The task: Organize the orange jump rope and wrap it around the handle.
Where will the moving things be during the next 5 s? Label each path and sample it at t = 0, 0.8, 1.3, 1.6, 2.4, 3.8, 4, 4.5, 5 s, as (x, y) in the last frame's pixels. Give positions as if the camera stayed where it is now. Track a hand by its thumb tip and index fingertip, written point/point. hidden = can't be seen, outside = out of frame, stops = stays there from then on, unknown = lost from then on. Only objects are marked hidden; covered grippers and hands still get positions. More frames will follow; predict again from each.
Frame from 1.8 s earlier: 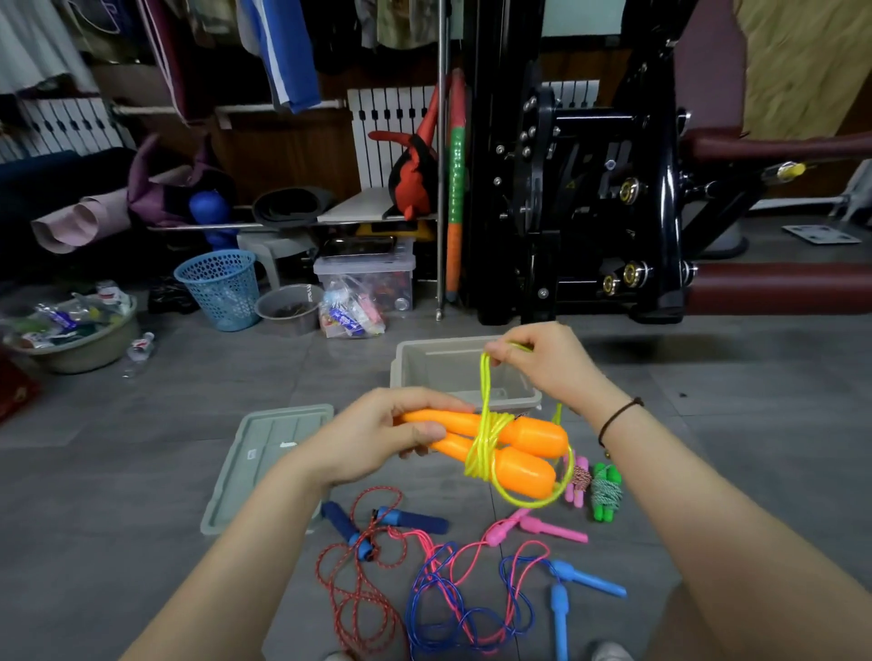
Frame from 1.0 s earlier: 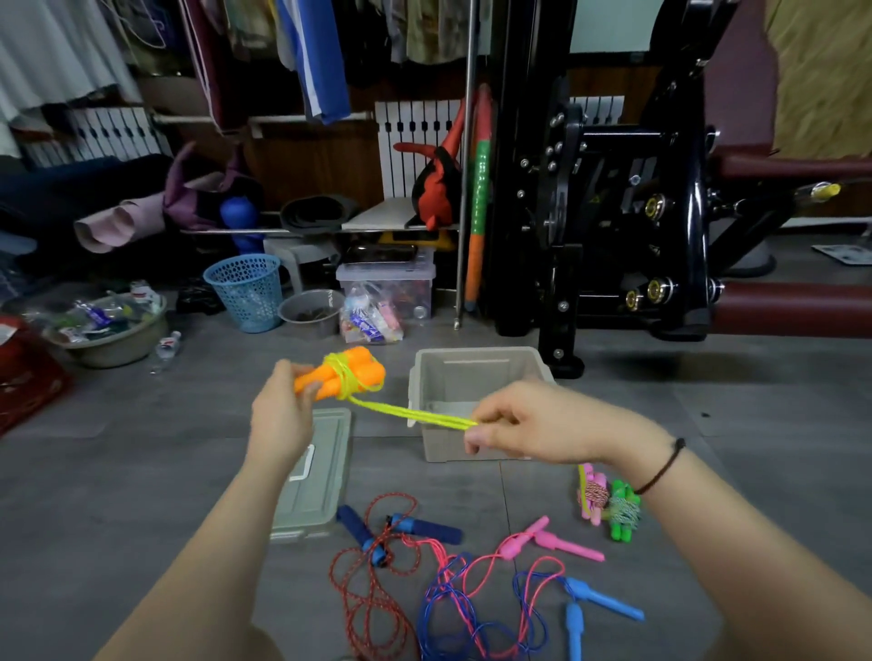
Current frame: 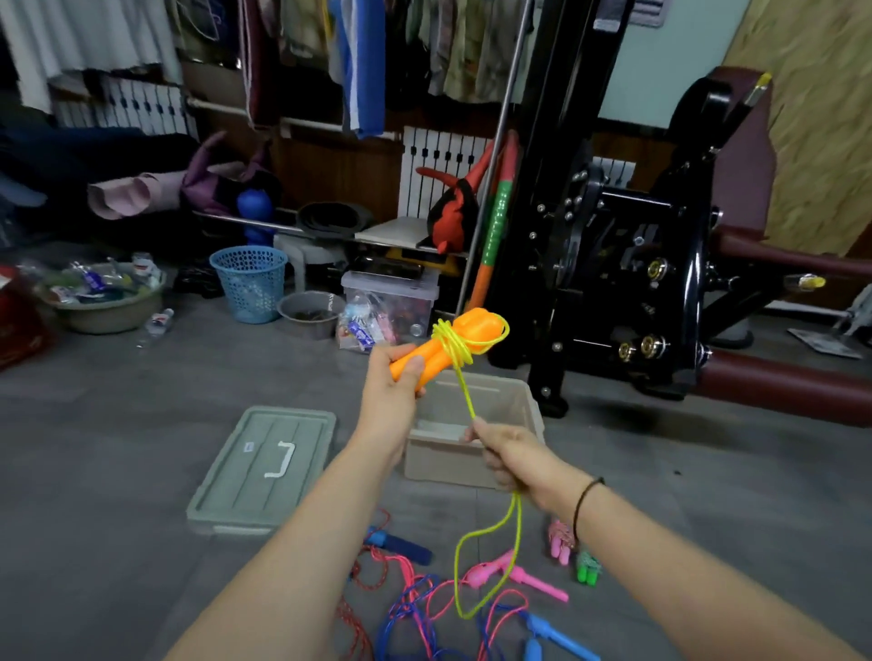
orange-handled jump rope with yellow cord: (451, 343) (550, 452) (473, 344) (504, 419) (452, 346) (483, 420) (496, 418) (496, 375) (497, 411)
left hand: (415, 356)/(415, 351) (512, 439)/(504, 429) (436, 355)/(434, 350) (484, 416)/(488, 406) (418, 349)/(422, 345) (467, 370)/(470, 337) (479, 364)/(487, 342) (514, 369)/(505, 345) (491, 346)/(494, 325)
right hand: (472, 420)/(465, 447) (561, 296)/(581, 314) (494, 436)/(509, 466) (487, 443)/(504, 430) (487, 488)/(480, 488) (488, 397)/(481, 388) (514, 380)/(502, 385) (523, 364)/(521, 360) (500, 344)/(490, 347)

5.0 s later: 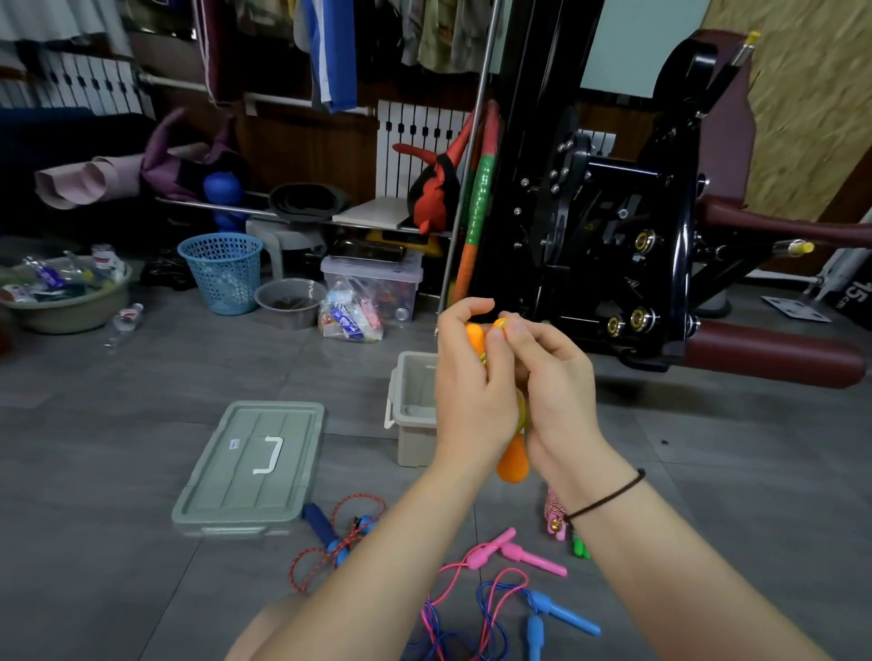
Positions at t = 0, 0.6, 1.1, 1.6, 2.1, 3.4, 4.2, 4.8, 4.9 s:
orange-handled jump rope with yellow cord: (504, 395) (485, 371) (487, 392) (516, 384) (540, 371) (524, 356) (528, 373) (547, 409) (564, 413)
left hand: (495, 325)/(498, 303) (466, 317)/(464, 303) (456, 299)/(451, 275) (525, 338)/(506, 301) (555, 385)/(543, 289) (554, 355)/(532, 306) (470, 358)/(479, 371) (485, 330)/(496, 363) (535, 348)/(519, 354)
right hand: (503, 324)/(492, 327) (495, 316)/(516, 280) (489, 307)/(446, 364) (527, 338)/(514, 345) (612, 280)/(568, 260) (548, 301)/(530, 252) (613, 302)/(578, 332) (622, 388)/(597, 407) (632, 389)/(607, 406)

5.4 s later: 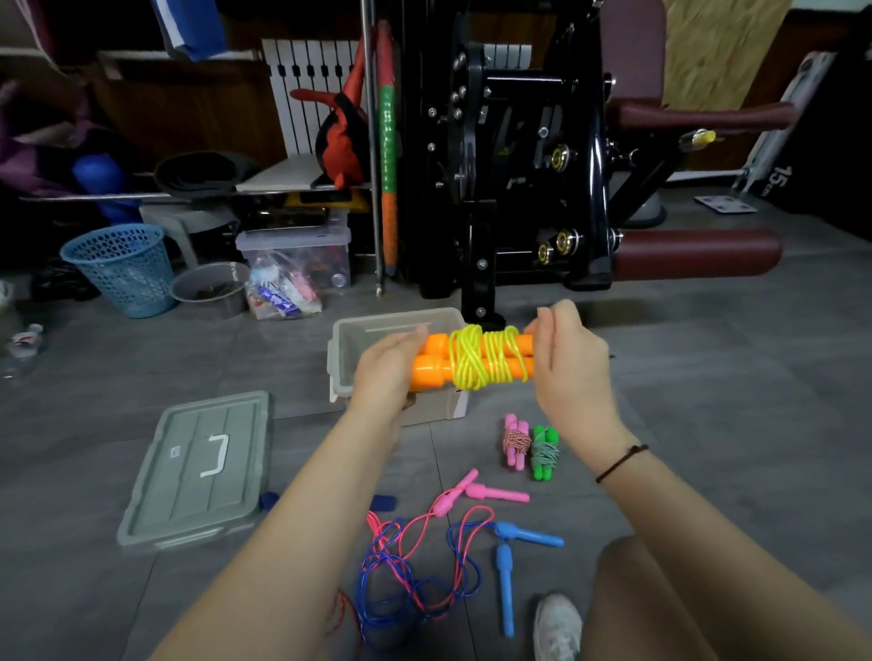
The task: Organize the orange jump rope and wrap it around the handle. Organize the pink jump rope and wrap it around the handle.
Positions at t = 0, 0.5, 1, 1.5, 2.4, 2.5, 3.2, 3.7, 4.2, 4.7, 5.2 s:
orange-handled jump rope with yellow cord: (476, 357) (480, 392) (478, 440) (483, 429) stops
pink jump rope with pink cord: (450, 511) (450, 511) (450, 511) (450, 511) (453, 488) (453, 490) (439, 405) (431, 297) (411, 327) (413, 256) (342, 283)
left hand: (425, 323)/(432, 336) (440, 341)/(444, 356) (423, 414)/(426, 405) (426, 502)/(430, 493) (450, 512)/(453, 500) (449, 516)/(441, 489) (431, 407)/(420, 384) (376, 283)/(422, 294) (401, 280)/(426, 314) (376, 245)/(408, 281) (312, 265)/(337, 299)
right hand: (538, 308)/(539, 333) (515, 377)/(509, 389) (486, 459)/(482, 462) (486, 450)/(486, 439) (471, 481)/(460, 474) (461, 489)/(452, 476) (429, 407)/(435, 403) (418, 269)/(400, 301) (410, 296)/(394, 279) (385, 339)/(393, 295) (408, 249)/(391, 264)

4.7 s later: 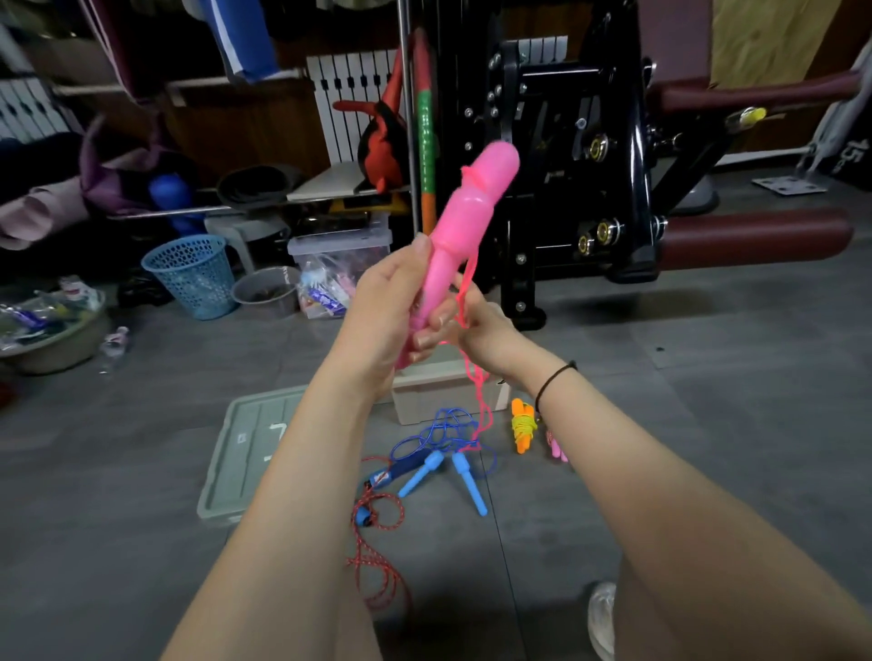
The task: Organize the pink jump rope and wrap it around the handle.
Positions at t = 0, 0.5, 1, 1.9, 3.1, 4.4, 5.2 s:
pink jump rope with pink cord: (456, 245) (395, 272) (397, 267) (446, 317) (429, 304) (451, 352) (448, 299)
left hand: (426, 235)/(454, 267) (369, 257)/(390, 287) (379, 258)/(402, 272) (432, 321)/(436, 329) (433, 324)/(448, 344) (425, 393)/(432, 406) (376, 283)/(400, 299)
right hand: (431, 324)/(438, 284) (452, 240)/(437, 255) (462, 333)/(457, 337) (453, 295)/(440, 300) (481, 320)/(497, 312) (446, 350)/(440, 347) (470, 262)/(487, 299)

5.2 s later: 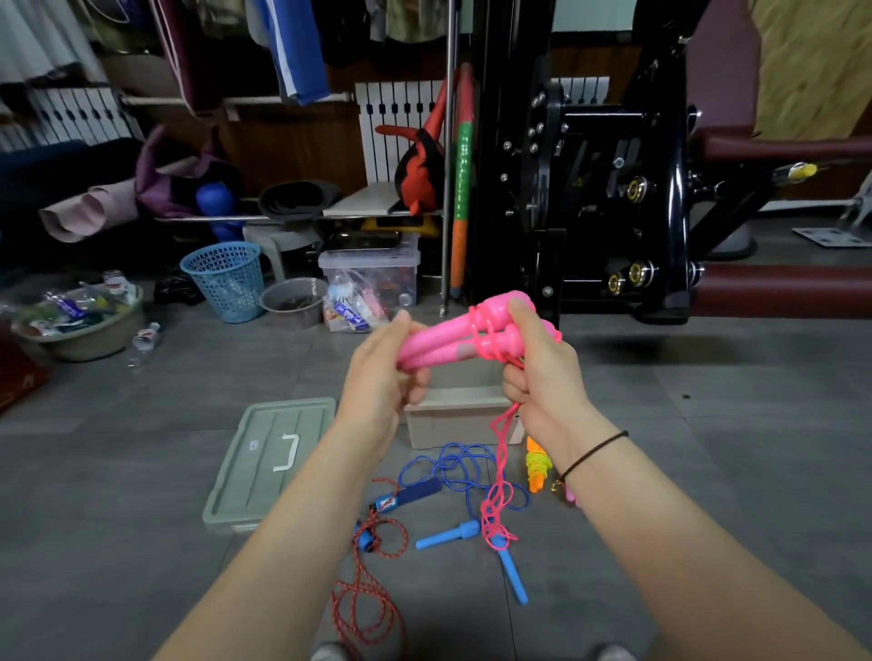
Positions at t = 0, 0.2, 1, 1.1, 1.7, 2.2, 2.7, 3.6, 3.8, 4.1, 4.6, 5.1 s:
pink jump rope with pink cord: (480, 337) (479, 328) (475, 327) (456, 316) (443, 387) (420, 301) (430, 384) (421, 330) (377, 314) (412, 360) (450, 349) (341, 349)
left hand: (410, 315)/(432, 333) (411, 311)/(428, 330) (420, 298)/(423, 329) (394, 292)/(401, 322) (419, 359)/(413, 358) (354, 311)/(369, 332) (405, 363)/(391, 362) (343, 312)/(362, 329) (311, 312)/(327, 327) (392, 336)/(382, 347) (367, 316)/(387, 343) (296, 324)/(297, 336)
right hand: (506, 302)/(520, 341) (514, 301)/(522, 334) (533, 287)/(483, 335) (529, 295)/(449, 335) (515, 328)/(515, 355) (468, 343)/(476, 377) (465, 344)/(469, 366) (485, 341)/(521, 387) (442, 383)/(455, 422) (408, 389)/(431, 389) (462, 330)/(461, 341) (400, 485)/(396, 502)

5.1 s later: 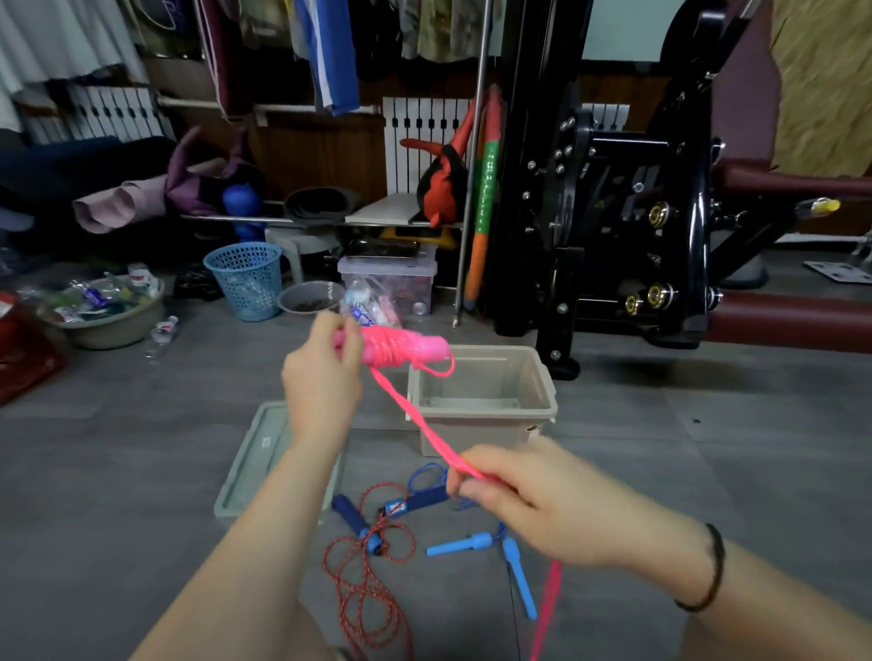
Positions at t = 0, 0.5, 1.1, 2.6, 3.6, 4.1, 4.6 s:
pink jump rope with pink cord: (392, 348) (487, 393) (422, 352) (459, 331) (506, 358) (467, 345) (486, 348)
left hand: (344, 321)/(343, 333) (426, 336)/(440, 363) (375, 321)/(375, 340) (402, 332)/(409, 348) (442, 364)/(453, 379) (443, 401)/(446, 392) (439, 391)/(442, 387)
right hand: (454, 476)/(446, 494) (530, 278)/(524, 298) (442, 394)/(464, 407) (499, 361)/(492, 386) (498, 378)/(494, 375) (481, 425)/(497, 440) (597, 330)/(581, 297)

